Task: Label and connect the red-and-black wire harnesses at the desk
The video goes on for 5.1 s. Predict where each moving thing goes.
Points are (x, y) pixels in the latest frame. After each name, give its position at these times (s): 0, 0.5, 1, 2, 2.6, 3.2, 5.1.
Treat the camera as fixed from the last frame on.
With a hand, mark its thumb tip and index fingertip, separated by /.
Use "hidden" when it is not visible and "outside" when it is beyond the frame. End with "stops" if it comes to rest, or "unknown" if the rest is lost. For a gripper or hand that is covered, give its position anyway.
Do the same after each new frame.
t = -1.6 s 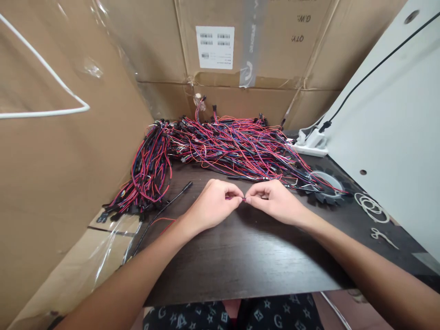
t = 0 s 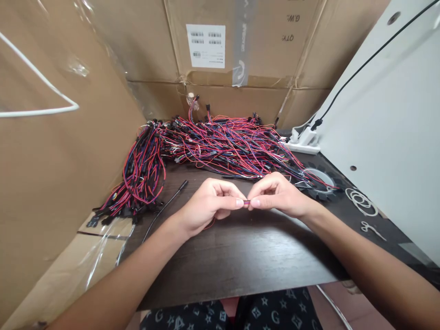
red-and-black wire harness: (246, 203) (243, 198) (242, 199) (238, 198) (247, 204) (247, 207) (242, 204)
left hand: (247, 205)/(246, 207) (242, 200)/(242, 204) (241, 204)/(240, 206) (238, 201)/(233, 203) (244, 206)/(239, 206) (244, 209)/(241, 211) (241, 206)/(238, 208)
right hand: (248, 206)/(248, 210) (247, 200)/(246, 206) (248, 201)/(245, 206) (251, 205)/(243, 202) (389, 280)/(407, 279) outside (431, 217)/(426, 194)

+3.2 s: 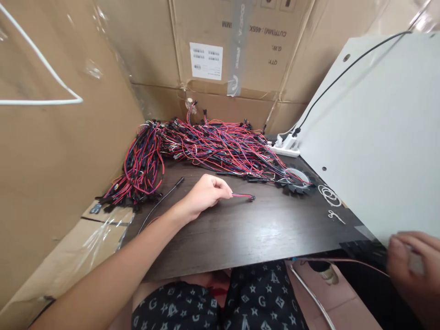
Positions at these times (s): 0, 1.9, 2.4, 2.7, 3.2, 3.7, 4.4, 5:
red-and-black wire harness: (236, 195) (233, 193) (229, 187) (232, 190) (236, 189) (235, 191) (235, 194) (235, 195)
small piece of black tape with pale underside: hidden (340, 191) (236, 171) (238, 174) (233, 179) (234, 182) (238, 188) (235, 189)
left hand: (234, 196)/(232, 199) (232, 194)/(229, 196) (227, 188)/(227, 191) (230, 191)/(234, 192) (230, 190)/(235, 194) (231, 190)/(235, 195) (229, 193)/(234, 199) (230, 193)/(233, 200)
right hand: (387, 233)/(387, 237) (359, 194)/(357, 180) (231, 174)/(226, 174) (232, 176)/(229, 176) (234, 179)/(231, 178) (235, 183)/(231, 182) (243, 188)/(235, 185) (239, 190)/(233, 186)

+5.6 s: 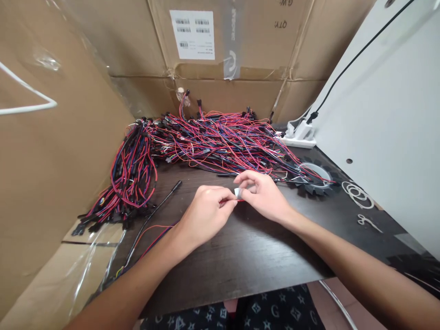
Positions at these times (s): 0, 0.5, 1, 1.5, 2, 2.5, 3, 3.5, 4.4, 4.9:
right hand: (241, 193)/(234, 187) (242, 191)/(236, 186) (242, 193)/(237, 187) (243, 194)/(237, 186) (244, 195)/(237, 187) (242, 196)/(236, 187) (241, 195)/(236, 186) (240, 196)/(234, 186) (237, 203)/(228, 187) (236, 206)/(228, 191)

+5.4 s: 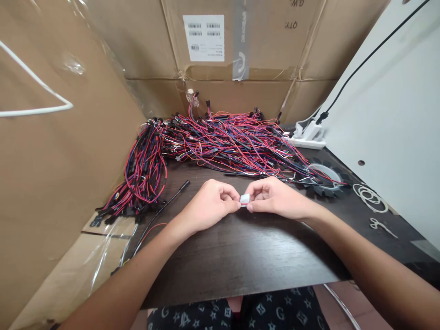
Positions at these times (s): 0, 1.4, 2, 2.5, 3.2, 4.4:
red-and-black wire harness: (241, 205) (237, 199) (242, 200) (241, 198) (236, 194) (240, 195)
small piece of black tape with pale underside: (245, 199) (248, 194) (249, 196) (249, 194) (247, 189) (246, 197)
left hand: (240, 206)/(240, 210) (237, 201)/(243, 203) (241, 200)/(243, 201) (247, 202)/(244, 203) (246, 197)/(244, 200) (239, 196)/(240, 203)
right hand: (246, 210)/(248, 207) (246, 204)/(250, 200) (250, 204)/(254, 203) (248, 201)/(254, 201) (244, 207)/(246, 196) (248, 198)/(246, 198)

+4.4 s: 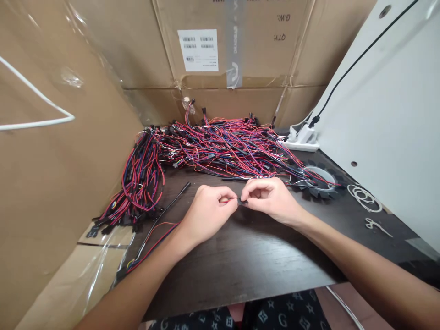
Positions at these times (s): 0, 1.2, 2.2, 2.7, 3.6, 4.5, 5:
red-and-black wire harness: (237, 201) (230, 198) (236, 203) (231, 200) (229, 196) (229, 196) (239, 198)
left hand: (236, 201)/(238, 208) (241, 206)/(233, 205) (235, 201)/(234, 209) (241, 202)/(236, 194) (243, 199)/(241, 201) (242, 201)/(243, 202) (242, 203)/(242, 206)

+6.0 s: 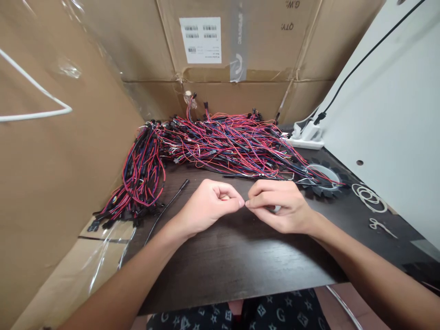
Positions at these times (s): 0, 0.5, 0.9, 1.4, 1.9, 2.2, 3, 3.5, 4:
left hand: (244, 204)/(243, 210) (243, 203)/(245, 210) (243, 202)/(243, 209) (242, 204)/(243, 211) (242, 206)/(233, 214) (242, 208)/(234, 216) (238, 207)/(241, 214) (239, 203)/(243, 210) (239, 199)/(241, 206)
right hand: (253, 205)/(248, 214) (246, 203)/(246, 208) (249, 203)/(246, 204) (250, 204)/(250, 206) (245, 205)/(251, 210) (245, 206)/(250, 211) (242, 204)/(244, 210) (242, 207)/(243, 210) (242, 202)/(245, 209)

